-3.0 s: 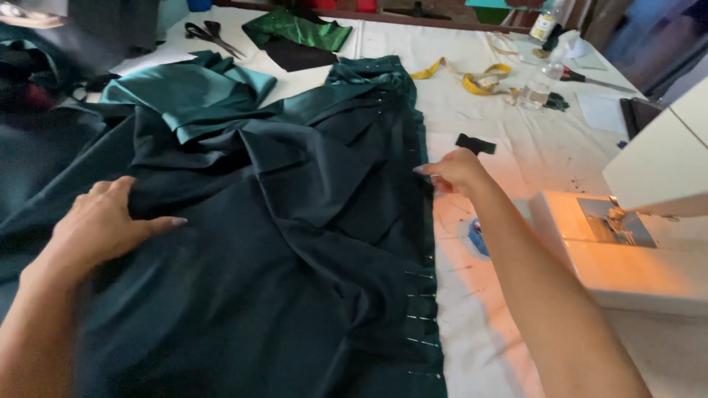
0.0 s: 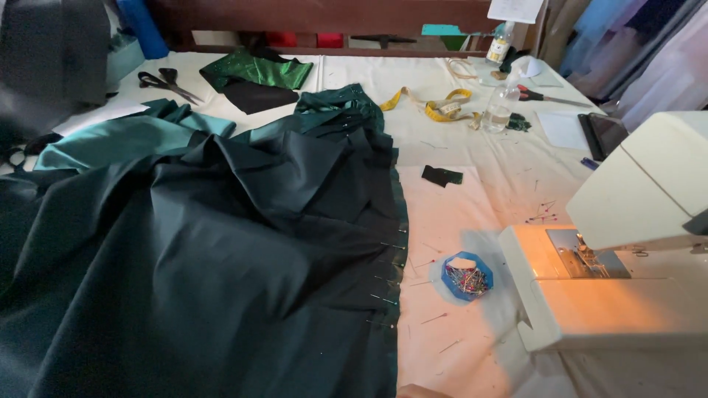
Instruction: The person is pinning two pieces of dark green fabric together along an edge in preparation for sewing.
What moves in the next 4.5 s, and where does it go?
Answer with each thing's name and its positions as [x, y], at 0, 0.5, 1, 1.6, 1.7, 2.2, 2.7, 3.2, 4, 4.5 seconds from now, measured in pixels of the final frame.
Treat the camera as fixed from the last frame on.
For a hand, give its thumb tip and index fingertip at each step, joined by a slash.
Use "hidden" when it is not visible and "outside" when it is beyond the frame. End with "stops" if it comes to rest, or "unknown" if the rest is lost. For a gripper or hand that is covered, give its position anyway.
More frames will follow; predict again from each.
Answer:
dark green pinned fabric: hidden hidden [227, 267] [238, 267] [238, 271] [247, 268] [247, 270] [246, 274] [249, 267] [248, 264]
pale-headed sewing pin: [448, 347] [448, 347] [448, 347] [448, 347] [448, 347] [448, 347] [448, 347] [441, 330] [450, 336] [434, 339]

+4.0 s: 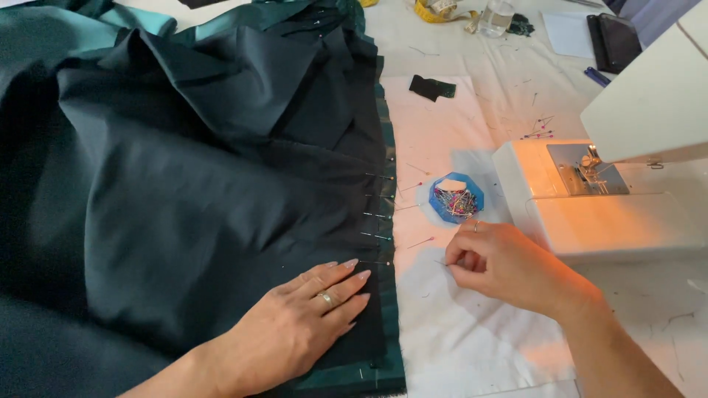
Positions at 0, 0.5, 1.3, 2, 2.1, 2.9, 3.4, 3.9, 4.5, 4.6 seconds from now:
pale-headed sewing pin: [441, 263] [424, 268] [390, 323] [399, 279] [397, 261] [382, 273] [381, 273] [380, 274] [382, 284] [382, 284]
left hand: [352, 328]/[371, 302] [349, 333]/[369, 319] [381, 328]/[379, 333] [372, 326]/[373, 298] [365, 338]/[375, 306] [372, 362]/[372, 307] [370, 363]/[375, 307] [369, 364]/[374, 306] [362, 365]/[373, 309] [362, 364]/[373, 308]
right hand: [453, 269]/[457, 276] [431, 278]/[434, 276] [399, 321]/[395, 318] [408, 284]/[405, 291] [412, 267]/[410, 271] [396, 281]/[402, 279] [394, 282]/[401, 280] [394, 282]/[402, 281] [392, 294]/[400, 292] [391, 295]/[399, 292]

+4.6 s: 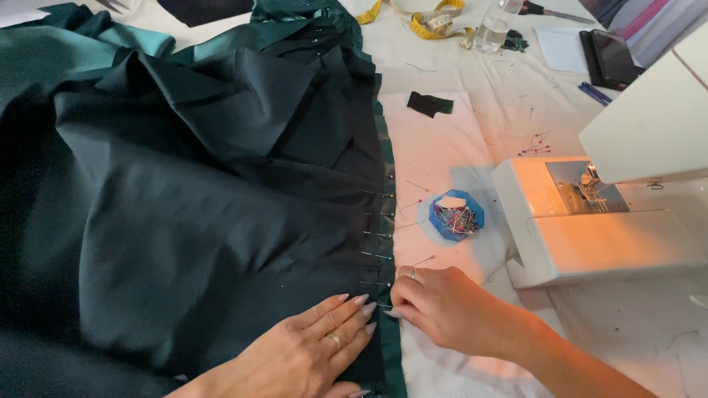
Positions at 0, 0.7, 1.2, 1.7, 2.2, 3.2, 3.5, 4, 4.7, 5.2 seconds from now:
pale-headed sewing pin: [384, 306] [385, 306] [384, 305] [382, 302] [381, 306] [378, 306] [383, 308] [377, 306] [368, 305] [378, 308]
left hand: [364, 392]/[374, 331] [367, 389]/[368, 335] [366, 390]/[374, 337] [365, 388]/[371, 337] [365, 392]/[373, 338] [365, 392]/[372, 336] [365, 391]/[371, 337] [364, 391]/[372, 339] [365, 386]/[368, 333] [360, 371]/[387, 323]
right hand: [393, 316]/[400, 312] [396, 309]/[405, 313] [393, 304]/[405, 309] [397, 303]/[406, 308] [398, 309]/[413, 316] [388, 312]/[399, 318] [392, 312]/[404, 316] [386, 308]/[397, 311] [378, 307]/[387, 310] [465, 235]/[458, 229]

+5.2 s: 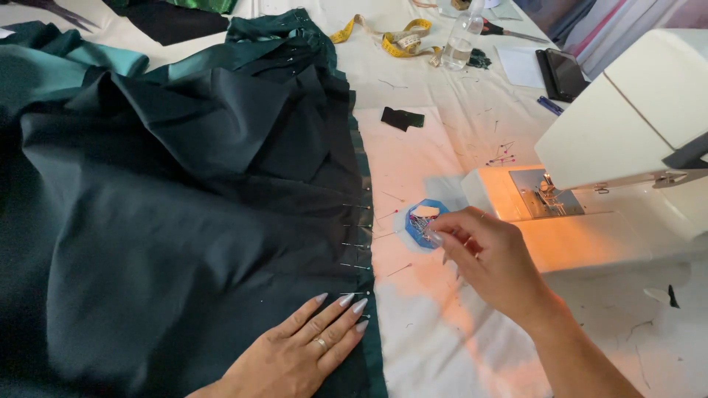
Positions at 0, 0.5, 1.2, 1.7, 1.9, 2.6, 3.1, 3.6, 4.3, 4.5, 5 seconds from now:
red-headed sewing pin: [399, 270] [406, 268] [416, 316] [390, 369] [385, 368] [388, 322] [389, 324] [383, 331] stops
left hand: [341, 381]/[366, 330] [380, 372]/[381, 308] [402, 310]/[410, 314] [379, 373]/[378, 352] [363, 386]/[377, 333] outside/[347, 390] outside/[344, 390] outside/[349, 394] outside/[355, 395] outside/[354, 397] outside/[351, 397]
right hand: [437, 241]/[430, 235] [415, 265]/[422, 270] [424, 328]/[420, 311] [407, 368]/[400, 361] [400, 360]/[393, 358] [406, 318]/[395, 316] [405, 322]/[396, 317] [403, 325]/[394, 321] stops

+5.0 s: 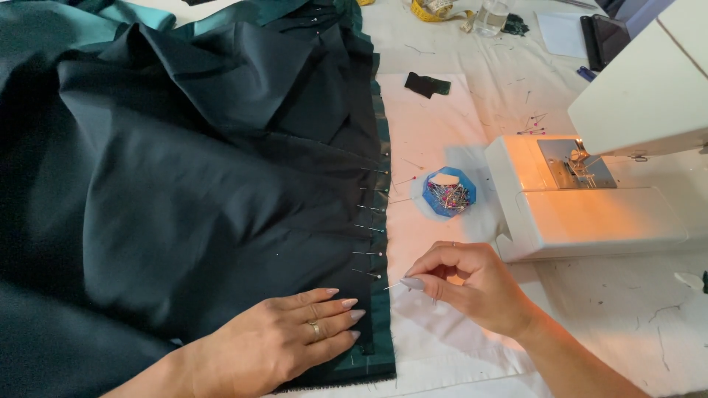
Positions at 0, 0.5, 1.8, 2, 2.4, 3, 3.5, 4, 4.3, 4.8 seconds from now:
red-headed sewing pin: [394, 285] [390, 288] [372, 294] [372, 294] [367, 306] [370, 305] [374, 302] [372, 301] [370, 299] [361, 297]
left hand: [328, 365]/[360, 342] [324, 365]/[357, 343] [324, 345]/[361, 327] [325, 344]/[360, 326] [324, 350]/[363, 326] [325, 353]/[360, 327] [330, 347]/[359, 325] [336, 359]/[361, 328] [341, 358]/[359, 329] [341, 353]/[360, 329]
right hand: [410, 282]/[405, 281] [407, 284]/[402, 284] [388, 297]/[387, 295] [388, 298]/[386, 294] [382, 309]/[390, 311] [376, 315]/[391, 318] [387, 308]/[390, 312] [381, 312]/[388, 312] [379, 312]/[385, 311] [367, 307]/[375, 308]

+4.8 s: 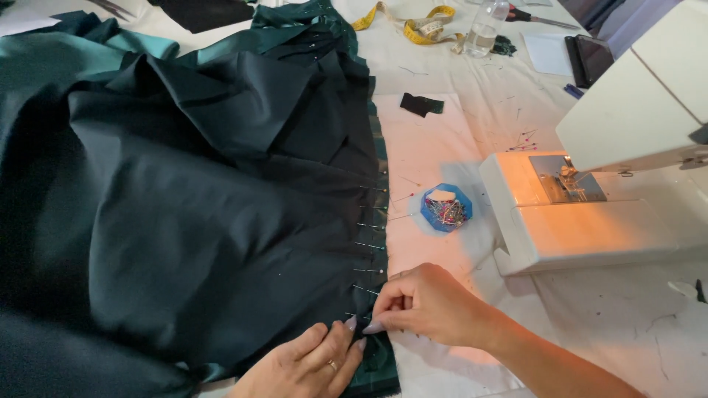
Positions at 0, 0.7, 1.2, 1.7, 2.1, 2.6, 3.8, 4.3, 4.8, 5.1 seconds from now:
red-headed sewing pin: [403, 198] [403, 198] [406, 192] [423, 243] [414, 277] [388, 322] [378, 347] stops
left hand: [343, 374]/[361, 349] [344, 368]/[376, 338] [327, 335]/[328, 283] [416, 245]/[421, 243] [400, 279]/[409, 291] [370, 324]/[379, 330] outside/[364, 363] outside/[369, 368] outside/[369, 365] outside/[369, 367]
right hand: [368, 327]/[375, 327] [439, 188]/[433, 186] [418, 203]/[415, 199] [436, 241]/[448, 248] [424, 282]/[425, 279] [402, 320]/[395, 319] [395, 347]/[393, 346] [393, 344]/[394, 344] [384, 349]/[398, 348] [388, 354]/[402, 356]

